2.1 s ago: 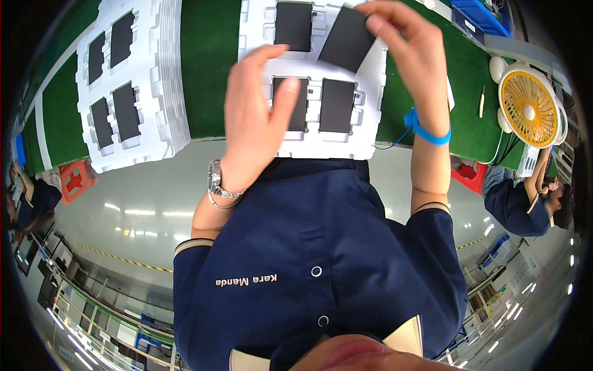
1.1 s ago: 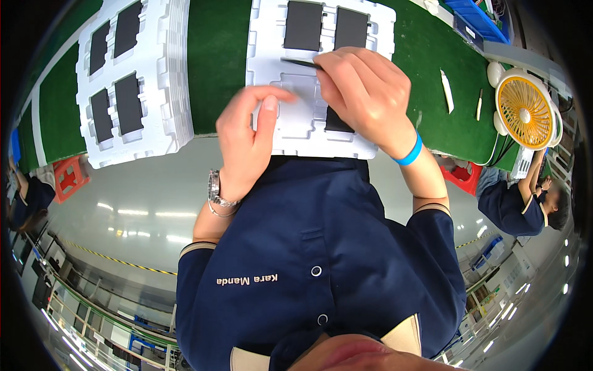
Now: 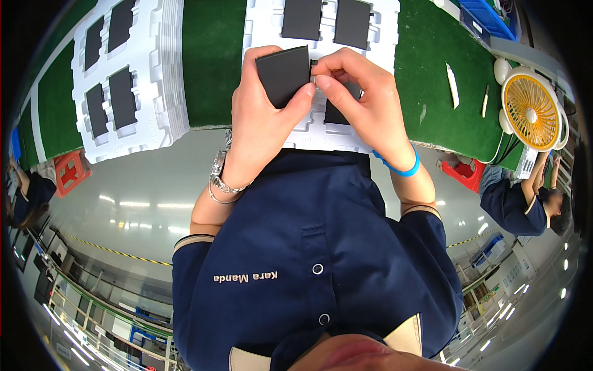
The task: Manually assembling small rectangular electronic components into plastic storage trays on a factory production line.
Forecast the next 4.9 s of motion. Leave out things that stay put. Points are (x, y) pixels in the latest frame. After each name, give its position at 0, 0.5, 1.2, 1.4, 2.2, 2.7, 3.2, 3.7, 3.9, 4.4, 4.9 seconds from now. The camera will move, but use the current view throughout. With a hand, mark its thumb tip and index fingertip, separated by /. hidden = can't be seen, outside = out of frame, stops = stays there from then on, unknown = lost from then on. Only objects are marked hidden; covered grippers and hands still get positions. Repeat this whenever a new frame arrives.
black rectangular panel: (285, 78) (295, 82) (302, 86) (302, 86) (295, 83) (288, 88) (292, 81) (300, 82) (302, 83) (297, 85) (295, 83)
left hand: (311, 88)/(280, 57) (313, 90)/(290, 61) (316, 96)/(297, 62) (318, 97)/(298, 63) (313, 96)/(290, 63) (314, 94)/(294, 68) (319, 87)/(297, 62) (319, 86)/(296, 59) (322, 86)/(299, 60) (323, 89)/(297, 56) (306, 67)/(301, 56)
right hand: (320, 81)/(321, 74) (323, 78)/(321, 69) (333, 81)/(335, 78) (334, 82)/(336, 78) (324, 72)/(324, 73) (324, 69)/(316, 74) (328, 68)/(323, 70) (330, 74)/(331, 70) (329, 74)/(330, 70) (331, 69)/(326, 71) (331, 69)/(324, 73)

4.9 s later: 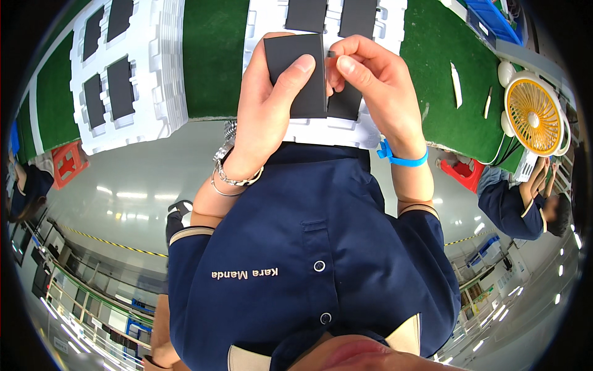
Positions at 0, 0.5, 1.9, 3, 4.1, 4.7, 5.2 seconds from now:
black rectangular panel: (297, 75) (301, 80) (303, 85) (317, 81) (301, 83) (289, 79) (292, 90)
black rectangular panel: (346, 96) (346, 96) (346, 96) (346, 96) (346, 96) (346, 96) (360, 66)
left hand: (309, 59)/(304, 48) (316, 69)/(304, 55) (312, 64)/(311, 58) (329, 83)/(309, 55) (327, 86)/(300, 54) (291, 71)/(281, 57) (314, 80)/(319, 70)
right hand: (335, 62)/(328, 66) (328, 75)/(331, 81) (328, 78)/(322, 85) (350, 76)/(352, 72) (340, 67)/(328, 70) (351, 117)/(346, 73) (367, 91)/(373, 76)

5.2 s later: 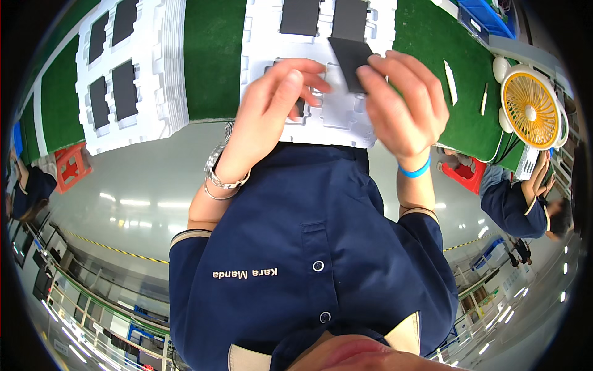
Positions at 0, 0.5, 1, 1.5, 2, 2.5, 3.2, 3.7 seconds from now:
black rectangular panel: (353, 65) (297, 75) (312, 80) (315, 78) (313, 79) (305, 82) stops
left hand: (309, 80)/(315, 71) (324, 83)/(311, 60) (329, 91)/(308, 64) (327, 84)/(307, 57) (329, 89)/(305, 58) (327, 91)/(313, 64) (327, 85)/(309, 62) (319, 72)/(310, 57)
right hand: (361, 89)/(365, 74) (337, 76)/(334, 66) (339, 77)/(341, 74) (338, 72)/(340, 68) (338, 73)/(338, 70) (339, 70)/(329, 74) (333, 65)/(329, 67) (340, 62)/(332, 67)

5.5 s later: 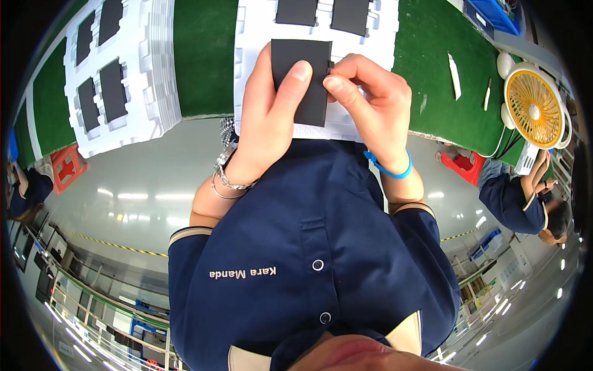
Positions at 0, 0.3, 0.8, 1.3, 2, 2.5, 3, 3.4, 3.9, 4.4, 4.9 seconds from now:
black rectangular panel: (350, 13) (350, 13) (350, 13) (350, 13) (350, 13) (350, 13) (350, 13) outside (104, 11) (106, 21) (106, 21)
black rectangular panel: hidden hidden (286, 80) (286, 80) (286, 80) (286, 80) (286, 80) (294, 66) (85, 107) (86, 101) (86, 101)
black rectangular panel: (301, 82) (303, 79) (313, 80) (348, 76) (340, 76) (340, 76) (340, 76) (345, 68) (119, 85) (110, 85) (110, 85)
white plastic tray with four panels: (317, 48) (317, 48) (317, 48) (317, 48) (317, 48) (317, 48) (315, 38) (321, 25) (90, 59) stops
left hand: (304, 62)/(301, 47) (306, 61)/(309, 49) (318, 65)/(314, 52) (255, 63)/(235, 38) (267, 65)/(229, 33) (265, 59)/(234, 36) (263, 56)/(236, 32) (261, 55)/(253, 29) (62, 115)/(66, 94) (77, 104)/(74, 100) (149, 126)/(118, 107)
right hand: (320, 81)/(327, 81) (325, 73)/(324, 76) (361, 53)/(340, 48) (366, 63)/(359, 49) (375, 72)/(388, 49) (311, 98)/(305, 69) (369, 68)/(393, 44) (382, 59)/(395, 35) (356, 40)/(353, 6) outside outside

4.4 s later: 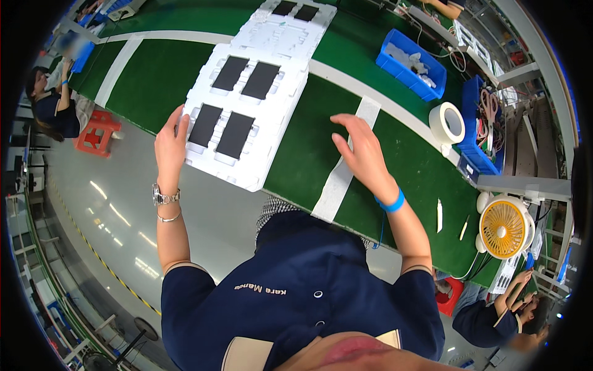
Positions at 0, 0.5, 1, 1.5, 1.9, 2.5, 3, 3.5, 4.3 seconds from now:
left hand: (185, 116)/(180, 109) (239, 181)/(236, 154) (241, 184)/(241, 157) (237, 181)/(236, 157) (237, 181)/(238, 156) (244, 182)/(237, 154) (249, 183)/(239, 163) (248, 183)/(237, 160) (247, 176)/(233, 159)
right hand: (337, 138)/(338, 122) (332, 134)/(331, 124) (335, 136)/(336, 133) (330, 137)/(330, 131) (330, 136)/(331, 130) (330, 136)/(331, 130) (330, 137)/(331, 130) (331, 136)/(332, 129) (325, 133)/(326, 131)

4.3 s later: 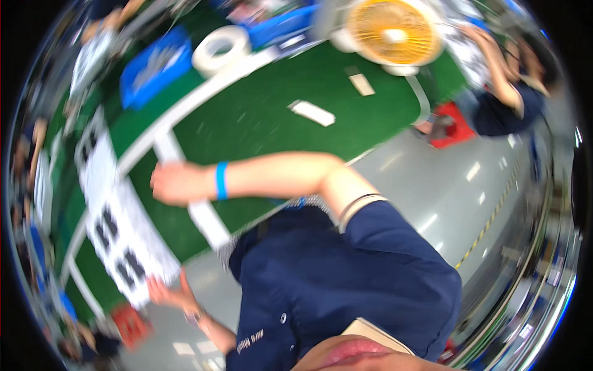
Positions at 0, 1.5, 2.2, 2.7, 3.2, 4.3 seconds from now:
white plastic tray with two panels: (96, 158) (96, 158) (96, 158) (96, 158) (100, 166) (114, 268)
left hand: (180, 268)/(154, 277) (180, 271)/(157, 281) (189, 266)/(171, 276) (198, 263)/(182, 275) (197, 268)/(194, 272) (135, 304)/(126, 300)
right hand: (169, 195)/(169, 191) (163, 203)/(163, 198) (174, 191)/(159, 191) (117, 171)/(114, 165) (110, 160)/(119, 146) (146, 254)/(141, 243)

